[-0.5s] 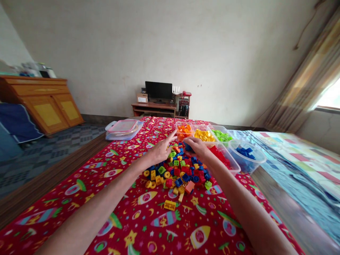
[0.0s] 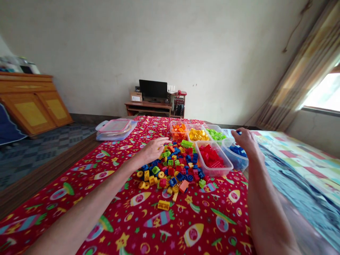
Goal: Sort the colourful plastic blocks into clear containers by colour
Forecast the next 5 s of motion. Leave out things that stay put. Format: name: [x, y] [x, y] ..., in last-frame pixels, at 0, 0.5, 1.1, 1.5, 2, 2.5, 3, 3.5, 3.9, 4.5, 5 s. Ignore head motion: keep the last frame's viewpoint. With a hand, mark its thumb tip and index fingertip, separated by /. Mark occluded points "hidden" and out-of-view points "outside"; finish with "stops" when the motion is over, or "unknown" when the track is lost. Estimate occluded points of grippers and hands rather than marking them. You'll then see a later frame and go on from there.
bunch of small blue blocks: hidden hidden hidden hidden hidden hidden [172, 155] [170, 148] [176, 152] [174, 156] [174, 151]
left hand: [163, 146]/[171, 143] [160, 144]/[168, 143] [147, 155]/[151, 155] [150, 157]/[155, 157] [158, 161]/[158, 162] [157, 161]/[157, 162] [158, 161]/[161, 159] [168, 149]/[167, 149] [155, 162]/[157, 162] [159, 160]/[158, 161] [170, 150]/[160, 160]
right hand: [232, 132]/[232, 135] [236, 122]/[233, 128] [176, 152]/[176, 156] [176, 155]/[175, 159] [175, 160]/[171, 159] [167, 164]/[168, 158] [170, 158]/[169, 155] [165, 151]/[169, 149] [170, 155]/[173, 158] [170, 158]/[166, 158] [169, 152]/[167, 149]

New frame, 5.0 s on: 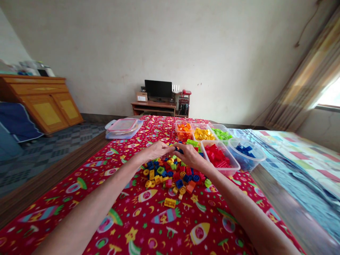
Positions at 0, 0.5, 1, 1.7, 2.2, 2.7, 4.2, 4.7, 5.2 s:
bunch of small blue blocks: [180, 150] [242, 131] hidden hidden hidden hidden hidden hidden hidden
small green block: hidden [168, 153] [168, 153] [169, 152] [165, 147] [166, 144] hidden hidden hidden
long lime green block: [192, 143] [192, 143] [192, 143] [192, 143] [192, 143] [192, 143] [192, 143] [190, 142] [186, 145]
left hand: [176, 149]/[166, 158] [156, 151]/[157, 151] [158, 160]/[159, 158] [167, 156]/[170, 153] [167, 152]/[166, 149] [172, 148]/[170, 147] [156, 144]/[159, 143] [157, 144]/[160, 147] [156, 145]/[159, 149]
right hand: [175, 151]/[173, 148] [237, 131]/[235, 131] [229, 131]/[227, 132] [177, 162]/[172, 162] [175, 162]/[172, 157] [175, 154]/[173, 149] unknown

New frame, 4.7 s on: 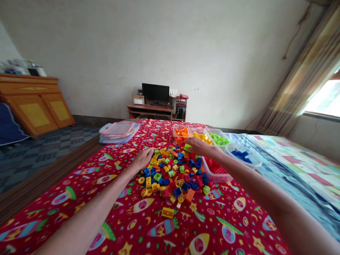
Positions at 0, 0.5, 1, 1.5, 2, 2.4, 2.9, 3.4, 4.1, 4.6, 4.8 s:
long lime green block: [188, 147] [184, 150] [179, 154] [174, 158] [172, 152] [172, 153] [172, 151] [171, 150] [161, 146] [171, 145] [173, 145]
flat lime green block: hidden hidden hidden hidden hidden hidden hidden [167, 166] [165, 163] [169, 146] [170, 147]
left hand: [154, 150]/[157, 152] [153, 150]/[156, 154] [154, 150]/[154, 156] [158, 143]/[162, 146] [174, 152]/[172, 150] [171, 149]/[167, 148] [175, 157]/[174, 145] [172, 151]/[170, 143] [164, 144]/[163, 142] [175, 151]/[171, 148] [174, 149]/[170, 147]
right hand: [190, 147]/[184, 144] [183, 154]/[177, 151] [174, 156]/[170, 145] [174, 153]/[169, 140] [173, 151]/[170, 143] [175, 150]/[173, 143] [173, 152]/[170, 141] [173, 151]/[171, 138] [169, 167]/[166, 163] [174, 148]/[173, 146] [171, 150]/[173, 147]

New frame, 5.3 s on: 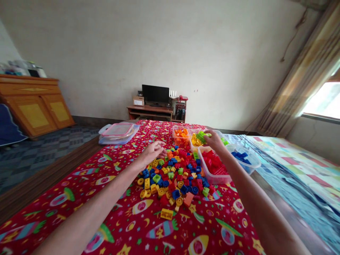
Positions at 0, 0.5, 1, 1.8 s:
left hand: [168, 148]/[165, 146] [165, 148]/[165, 148] [159, 152]/[160, 149] [166, 159]/[167, 155]
right hand: [203, 136]/[203, 133] [217, 129]/[216, 128] [188, 144]/[183, 145] [177, 161]/[168, 159]

